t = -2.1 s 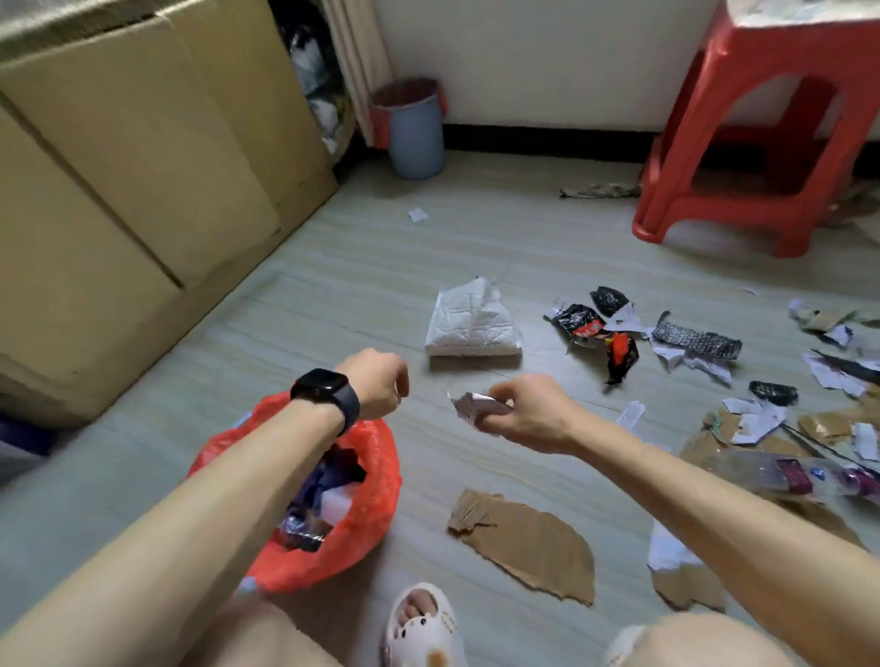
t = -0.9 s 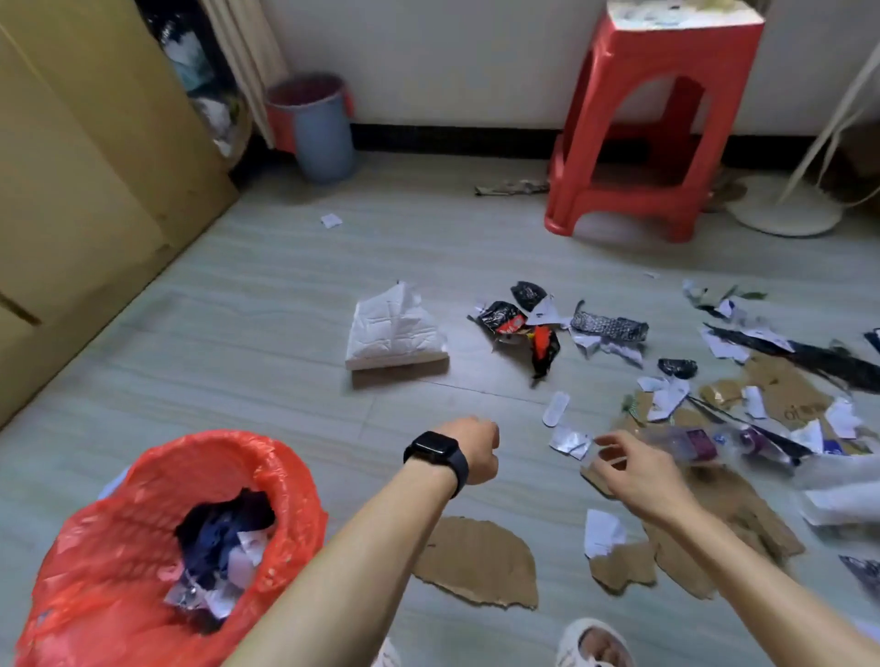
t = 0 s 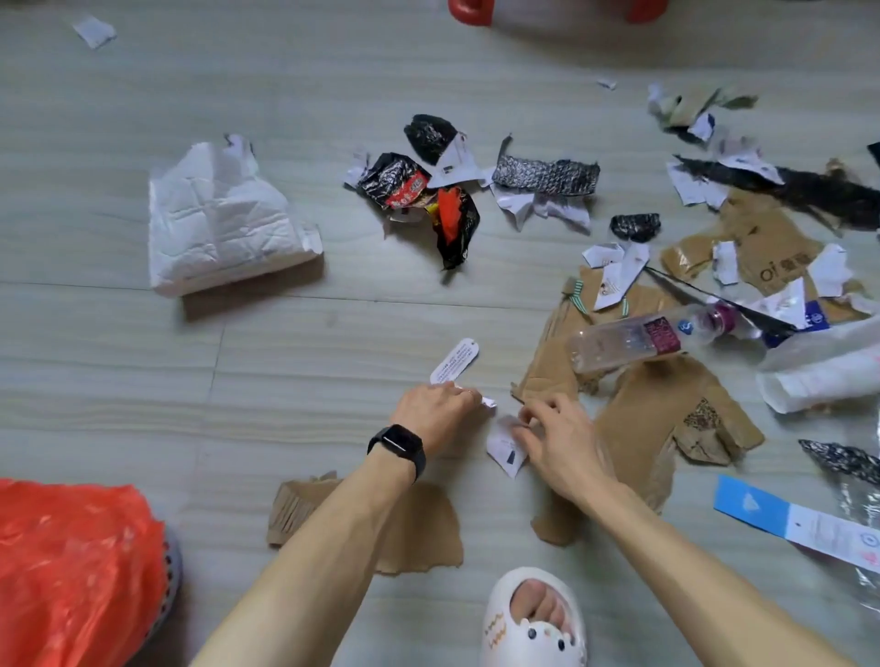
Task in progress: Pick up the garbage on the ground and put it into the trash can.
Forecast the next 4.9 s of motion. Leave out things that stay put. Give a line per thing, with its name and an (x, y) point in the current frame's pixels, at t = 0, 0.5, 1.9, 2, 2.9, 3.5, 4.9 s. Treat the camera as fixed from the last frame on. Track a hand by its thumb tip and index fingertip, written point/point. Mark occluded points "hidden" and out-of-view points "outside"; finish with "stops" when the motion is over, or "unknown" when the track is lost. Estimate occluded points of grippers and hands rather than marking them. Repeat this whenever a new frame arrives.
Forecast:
shiny white wrapper scrap: (485, 402) (282, 381) outside outside hidden hidden hidden
white oval label: (455, 360) hidden outside outside hidden hidden hidden
white paper piece with black mark: (506, 444) hidden outside outside hidden hidden hidden
white padded mailer bag: (227, 220) (227, 220) (227, 220) (227, 220) (227, 220) (227, 220) (216, 386)
left hand: (458, 399)/(472, 392) (264, 385)/(274, 379) outside outside outside (230, 304)/(205, 239) outside
right hand: (516, 429)/(522, 424) (417, 421)/(416, 406) outside outside (67, 512)/(97, 362) (356, 376)/(364, 314) (22, 222)/(115, 229)

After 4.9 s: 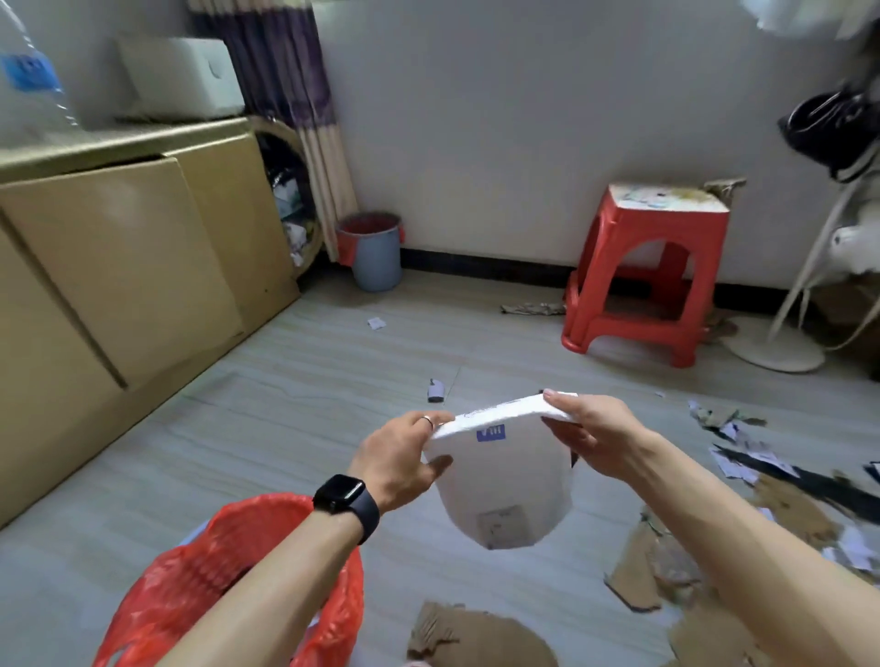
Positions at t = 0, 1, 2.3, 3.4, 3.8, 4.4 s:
white padded mailer bag: (503, 468) (516, 563) (504, 581) (503, 534) (495, 547) (486, 495)
left hand: (448, 450)/(452, 415) (431, 436)/(442, 421) (424, 455)/(442, 439) (426, 452)/(428, 430) (433, 453)/(434, 446) (426, 451)/(428, 416)
right hand: (542, 399)/(540, 404) (593, 437)/(572, 417) (595, 445)/(580, 432) (580, 450)/(573, 435) (572, 449)/(557, 442) (570, 444)/(556, 421)

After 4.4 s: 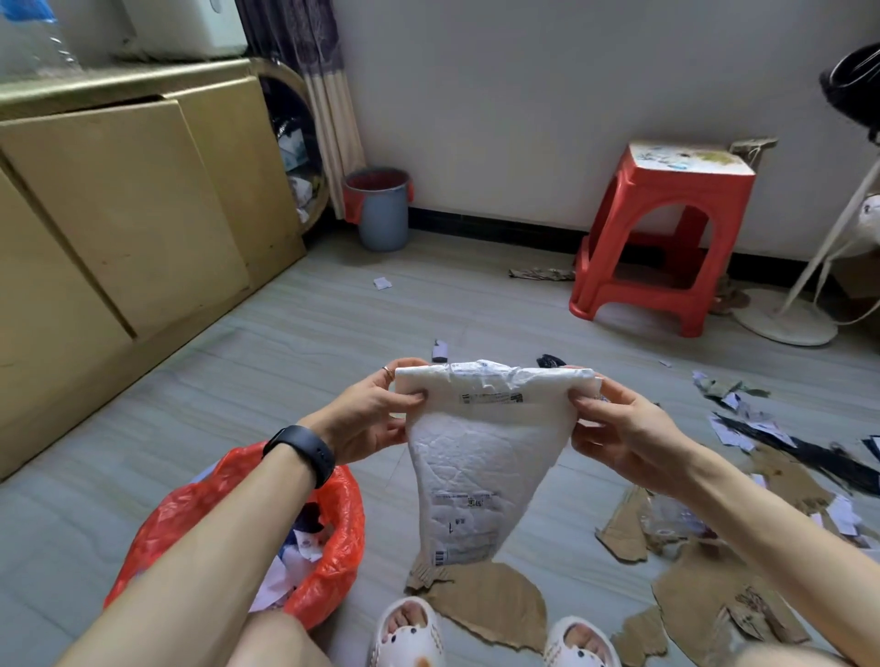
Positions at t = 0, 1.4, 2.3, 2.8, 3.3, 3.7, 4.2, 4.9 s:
white padded mailer bag: (484, 447) (490, 416) (479, 390) (476, 392) (360, 382) (245, 488) (295, 505) hidden
left hand: (427, 402)/(430, 368) (438, 404)/(435, 370) (440, 375)/(428, 363) (436, 383)/(423, 349) (339, 342)/(307, 325) (244, 459)/(225, 445) (288, 483)/(285, 458) (318, 552)/(309, 513)
right hand: (570, 400)/(557, 378) (561, 404)/(553, 371) (561, 430)/(532, 390) (522, 419)/(517, 395) (441, 406)/(431, 388) (346, 479)/(346, 450) (340, 512)/(343, 469) (336, 521)/(330, 488)

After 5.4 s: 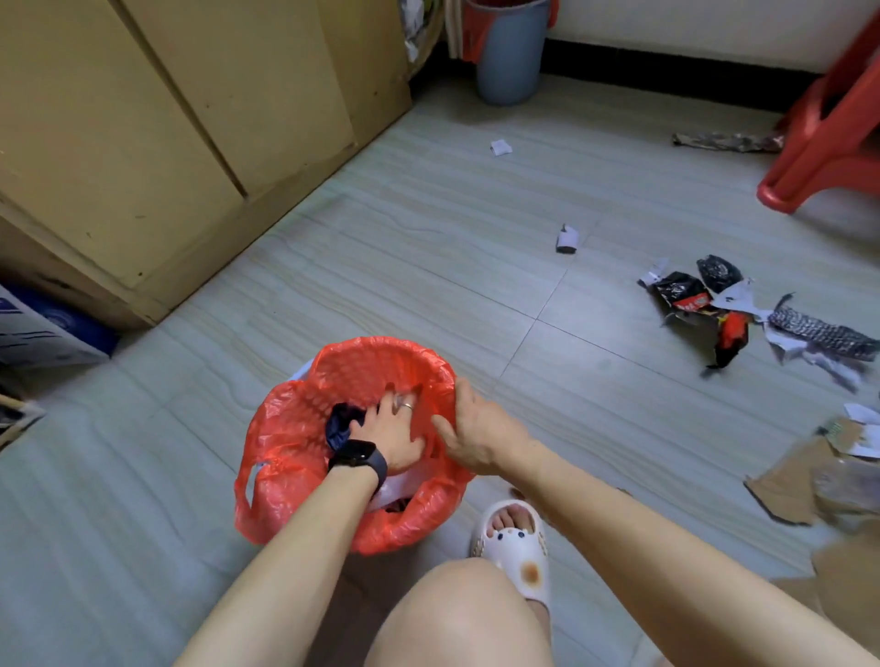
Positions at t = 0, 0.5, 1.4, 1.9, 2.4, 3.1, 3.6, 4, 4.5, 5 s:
curled white paper piece: (567, 239) (567, 239) (567, 239) (567, 239) (583, 261) (582, 23) (544, 55) (535, 114) (535, 141) (549, 5)
small folded white scrap: (655, 272) (655, 272) (655, 272) (655, 272) (665, 248) outside (679, 25) (656, 108) (627, 136) outside
small square white paper: (500, 147) (500, 147) (500, 147) (500, 147) (500, 147) (500, 147) (500, 147) (500, 147) (541, 147) (561, 8)
red and silver foil wrapper: (726, 142) (726, 142) (726, 142) (726, 142) (726, 142) (726, 142) (726, 142) (726, 142) (664, 131) (611, 3)
left hand: (426, 435)/(414, 386) (640, 340)/(638, 302) (571, 268)/(574, 246) (572, 257)/(582, 231) (588, 254)/(577, 259) (588, 4)/(572, 13) (545, 39)/(536, 48) (539, 105)/(531, 109) (537, 134)/(533, 140) outside/(545, 4)
right hand: (439, 415)/(458, 386) (681, 365)/(689, 315) (680, 296)/(692, 282) (644, 275)/(654, 253) (667, 247)/(673, 264) outside (679, 18)/(681, 33) (660, 99)/(658, 111) (637, 134)/(636, 139) outside

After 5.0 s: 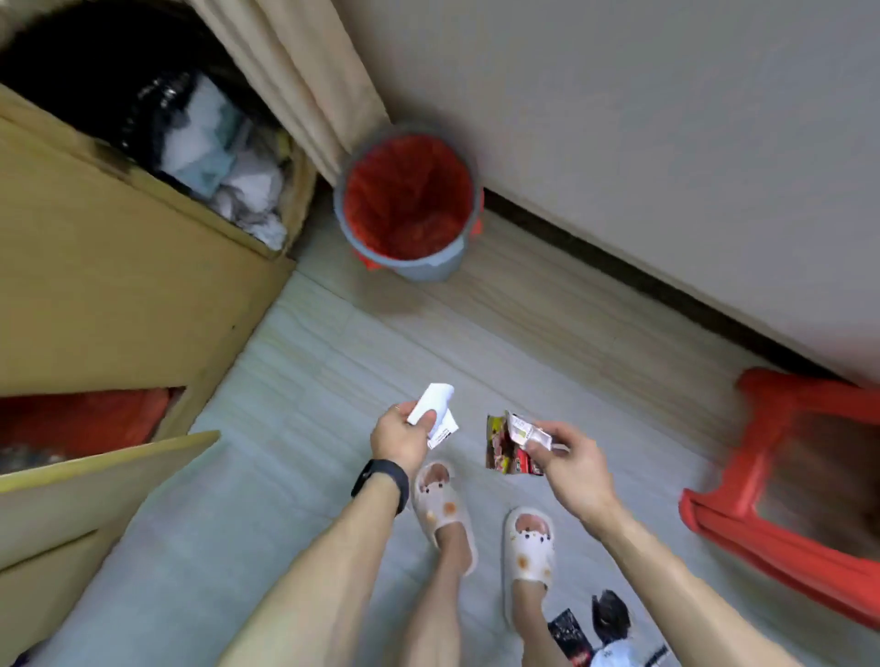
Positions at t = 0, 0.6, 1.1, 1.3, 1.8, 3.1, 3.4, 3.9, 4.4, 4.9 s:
curled white paper piece: (430, 404) outside hidden outside outside hidden hidden hidden hidden hidden
small folded white scrap: (528, 433) outside hidden hidden outside hidden hidden hidden hidden hidden
small square white paper: (444, 429) outside hidden outside hidden hidden hidden hidden hidden hidden
red and silver foil wrapper: (512, 447) outside hidden hidden outside hidden hidden hidden hidden hidden
white paper with barcode: (615, 655) (615, 655) (615, 655) (615, 655) (615, 655) (615, 655) (615, 655) (615, 655) outside outside
left hand: (431, 417)/(424, 411) outside unknown

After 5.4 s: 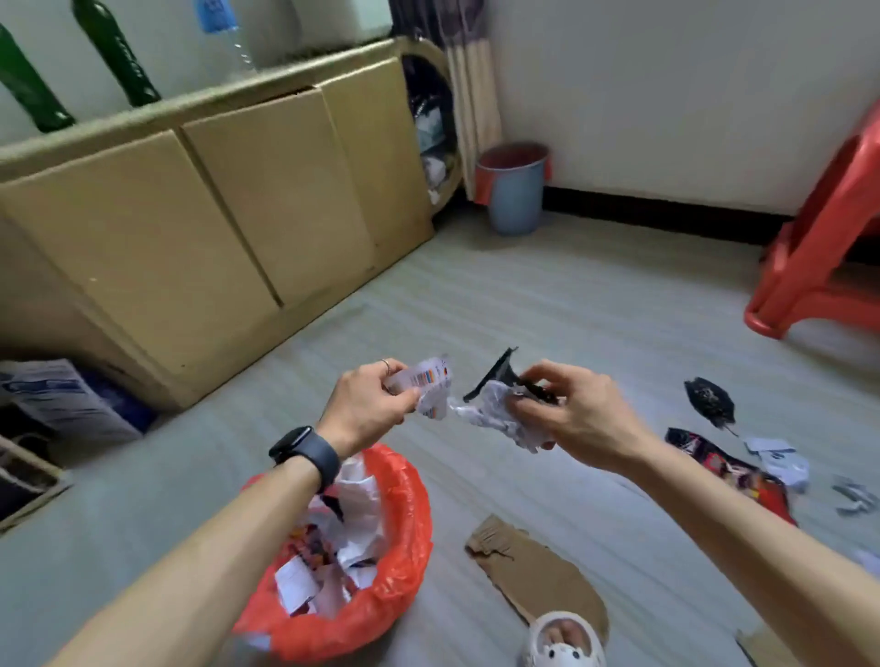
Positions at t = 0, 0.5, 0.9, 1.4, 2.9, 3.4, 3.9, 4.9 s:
white paper with barcode: (422, 381) (268, 579) hidden hidden hidden hidden hidden hidden
black bubble wrap strip with crumpled paper: (509, 393) (338, 522) hidden hidden hidden hidden (302, 516) hidden
black plastic scrap: (710, 400) (710, 400) (710, 400) (710, 400) (691, 412) (531, 389) (279, 536) hidden
small crumpled paper wad: (854, 495) (854, 495) (854, 495) (854, 495) (831, 501) (699, 409) (344, 524) hidden
left hand: (418, 392)/(412, 391) (282, 498)/(296, 495) (494, 421)/(504, 407) (738, 470)/(736, 449) (706, 415)/(707, 414) (561, 374)/(551, 353) (280, 502)/(285, 487) (731, 493)/(731, 483)
right hand: (512, 397)/(517, 397) (342, 519)/(355, 468) (551, 463)/(546, 431) (850, 508)/(857, 480) (834, 505)/(818, 490) (687, 426)/(691, 398) (328, 496)/(338, 484) outside

